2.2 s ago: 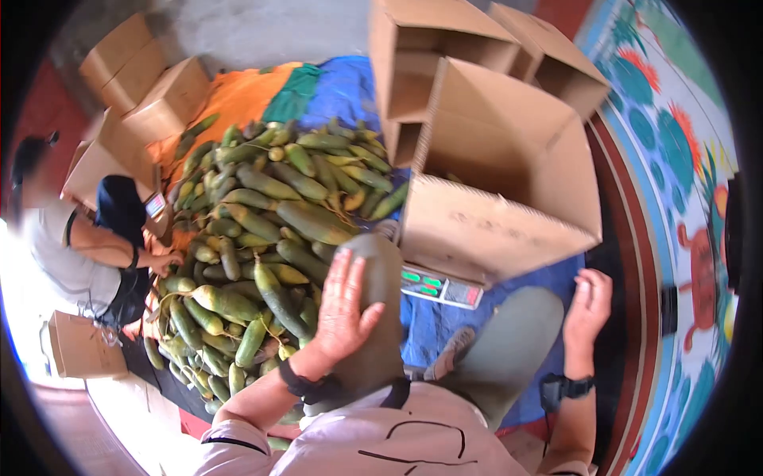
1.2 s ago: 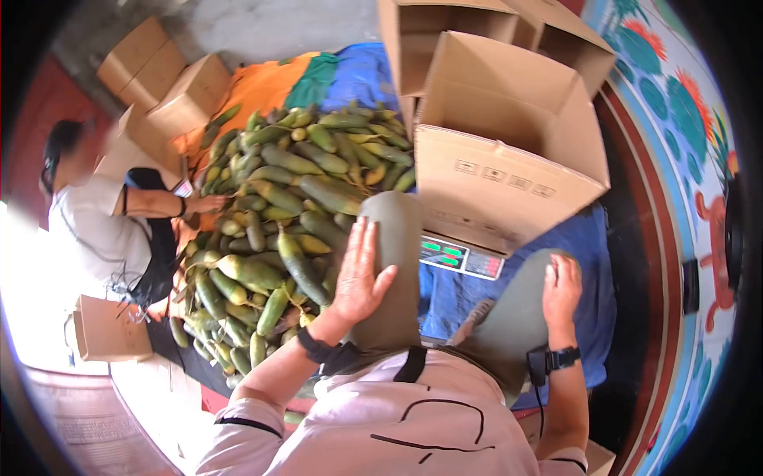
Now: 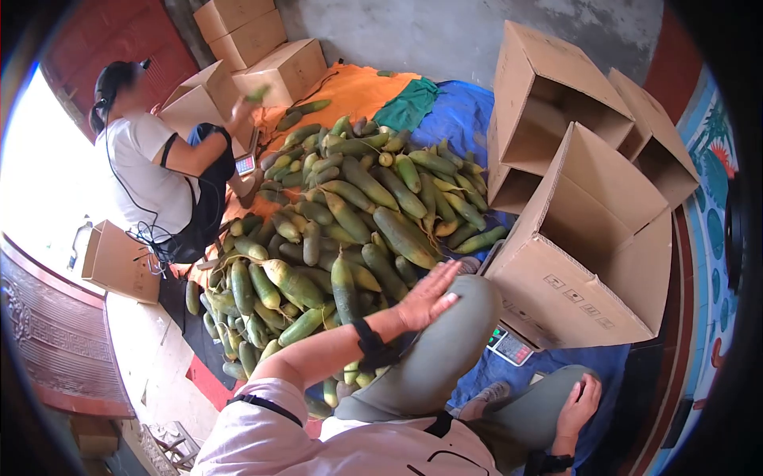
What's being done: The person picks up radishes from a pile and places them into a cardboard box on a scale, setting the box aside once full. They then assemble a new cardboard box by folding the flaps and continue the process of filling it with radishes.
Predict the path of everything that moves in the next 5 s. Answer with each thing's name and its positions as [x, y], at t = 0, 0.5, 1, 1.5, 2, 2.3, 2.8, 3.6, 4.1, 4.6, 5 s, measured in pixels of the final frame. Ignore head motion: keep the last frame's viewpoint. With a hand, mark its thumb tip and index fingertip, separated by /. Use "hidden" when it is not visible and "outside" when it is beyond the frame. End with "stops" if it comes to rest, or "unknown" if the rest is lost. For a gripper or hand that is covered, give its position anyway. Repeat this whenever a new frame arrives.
short green radish: [311, 243] [311, 243] [313, 239] [333, 250] [404, 270] [507, 383] [642, 323] hidden hidden hidden hidden
left hand: [453, 299]/[454, 265] [320, 256]/[308, 235] [322, 260]/[319, 251] [330, 260]/[333, 254] [366, 283]/[377, 255] [478, 376]/[499, 355] [520, 328]/[531, 268] [528, 312]/[535, 256] [513, 321]/[513, 266] [443, 363]/[443, 299] [398, 323]/[394, 274]
right hand: [579, 386]/[587, 376] [579, 392]/[588, 380] [577, 387]/[586, 376] [578, 386]/[586, 377] [573, 389]/[585, 376] [517, 415]/[549, 379] [640, 356]/[666, 327] [650, 328]/[654, 318] [592, 380]/[599, 370] stops

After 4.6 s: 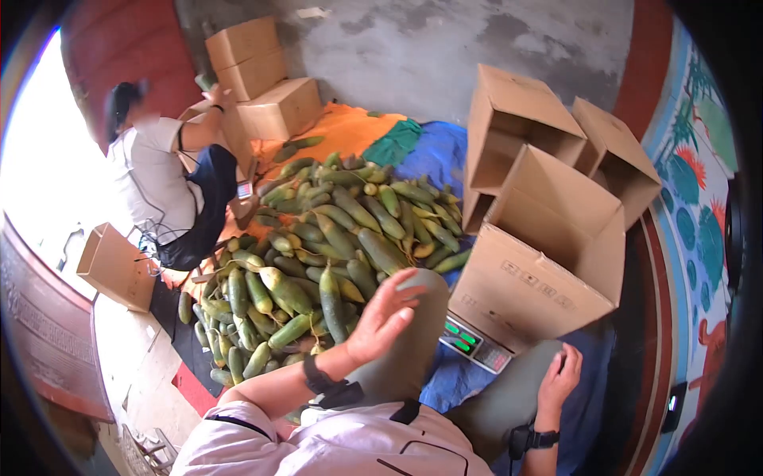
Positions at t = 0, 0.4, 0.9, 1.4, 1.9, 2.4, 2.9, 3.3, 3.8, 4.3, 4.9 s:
purplish radish: hidden hidden hidden hidden [391, 386] [389, 391] [390, 394] [390, 395] hidden hidden [316, 278]
left hand: [410, 311]/[409, 268] [374, 280]/[372, 251] [355, 277]/[360, 270] [395, 373]/[396, 365] [381, 390]/[380, 380] [381, 392]/[380, 383] [382, 396]/[380, 378] [382, 395]/[375, 393] [389, 401]/[391, 393] [376, 384]/[370, 384] [309, 276]/[301, 280]
right hand: [560, 355]/[566, 345] [563, 359]/[570, 349] [570, 366]/[576, 356] [573, 377]/[578, 368] [575, 378]/[580, 373] [572, 376]/[578, 371] [571, 374]/[577, 370] [571, 374]/[577, 370] [572, 378]/[578, 374] [567, 365]/[572, 362] [555, 350]/[559, 348]

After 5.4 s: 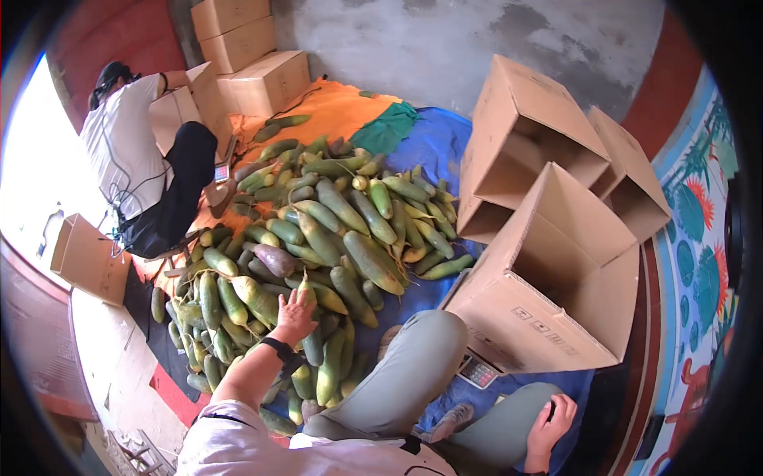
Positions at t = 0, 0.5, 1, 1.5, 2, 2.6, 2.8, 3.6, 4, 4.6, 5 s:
left hand: [315, 325]/[313, 300] [320, 305]/[318, 288] [378, 281]/[379, 268] [420, 291]/[422, 273] [437, 298]/[440, 268] [477, 291]/[481, 253] [476, 293]/[480, 256] [465, 294]/[470, 261] [469, 306]/[474, 271] outside outside
right hand: [550, 405]/[555, 398] [561, 428]/[565, 422] outside outside outside outside outside outside outside outside outside

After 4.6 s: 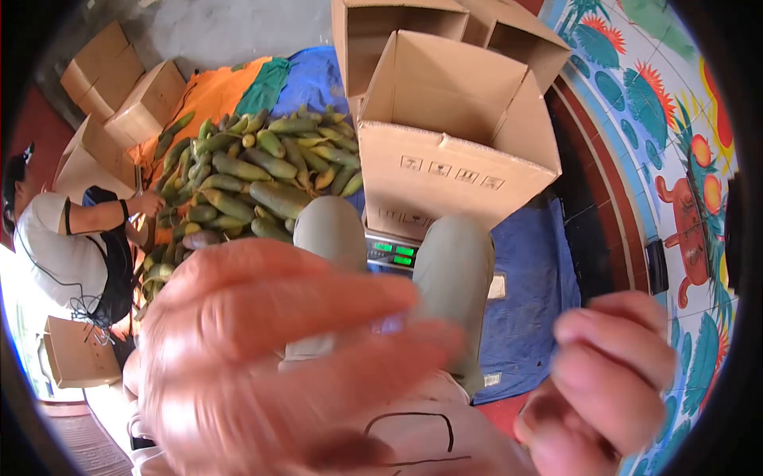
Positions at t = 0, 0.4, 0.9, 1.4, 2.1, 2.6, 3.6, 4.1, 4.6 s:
open cardboard box with radishes: [453, 137] [453, 137] [453, 137] [453, 137] [453, 137] [453, 137] [472, 129] [510, 138] [626, 279]
left hand: [357, 402]/[336, 328] [357, 435]/[333, 368] [322, 469]/[318, 411] [502, 436]/[530, 403] [354, 436]/[380, 461] [260, 187]/[212, 114] [370, 92]/[357, 97] [389, 71]/[384, 71] [564, 200]/[548, 194]
right hand: [523, 402]/[535, 388] [560, 419]/[573, 404] [607, 383]/[622, 368] [620, 435]/[634, 441] unknown

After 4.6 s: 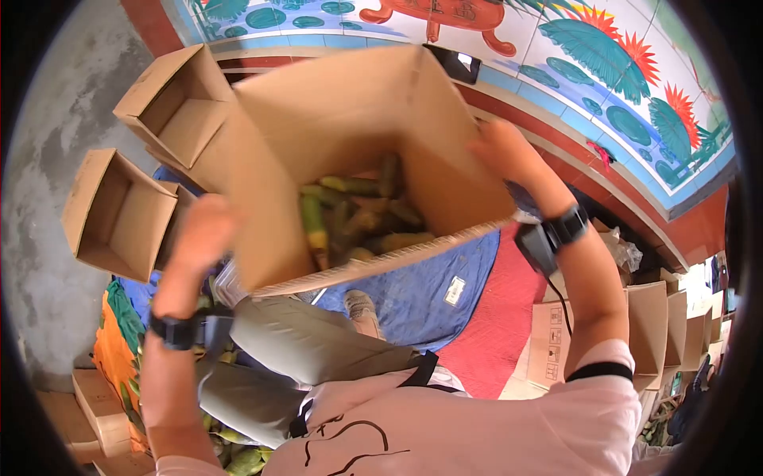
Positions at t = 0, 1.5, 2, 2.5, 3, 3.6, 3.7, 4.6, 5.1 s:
cardboard box marked 2: [116, 214] [116, 214] [116, 214] [116, 214] [116, 214] [116, 214] [103, 216] [115, 222] [132, 235]
left hand: [240, 215]/[235, 223] [208, 368]/[186, 357] [210, 362]/[191, 353] unknown
right hand: [469, 146]/[481, 146] [373, 194]/[374, 190] [410, 216]/[397, 210] unknown

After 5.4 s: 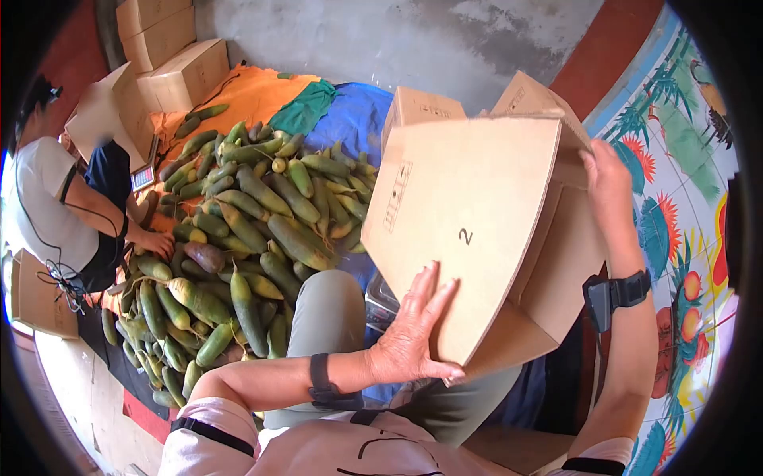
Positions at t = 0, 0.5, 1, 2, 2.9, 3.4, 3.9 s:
cardboard box marked 2: [483, 238] [485, 291] [485, 263] [477, 227] [489, 245] [482, 242] [482, 242]
left hand: [460, 373]/[449, 277] [450, 393]/[450, 309] [456, 364]/[451, 274] [450, 300]/[442, 249] [423, 276]/[406, 232] [312, 269]/[297, 243] [243, 283]/[236, 279]
right hand: [584, 153]/[589, 147] [541, 188]/[548, 182] [526, 165]/[531, 159] [534, 299]/[532, 280] [517, 314]/[526, 295] [519, 362]/[524, 358] [500, 360]/[504, 359]

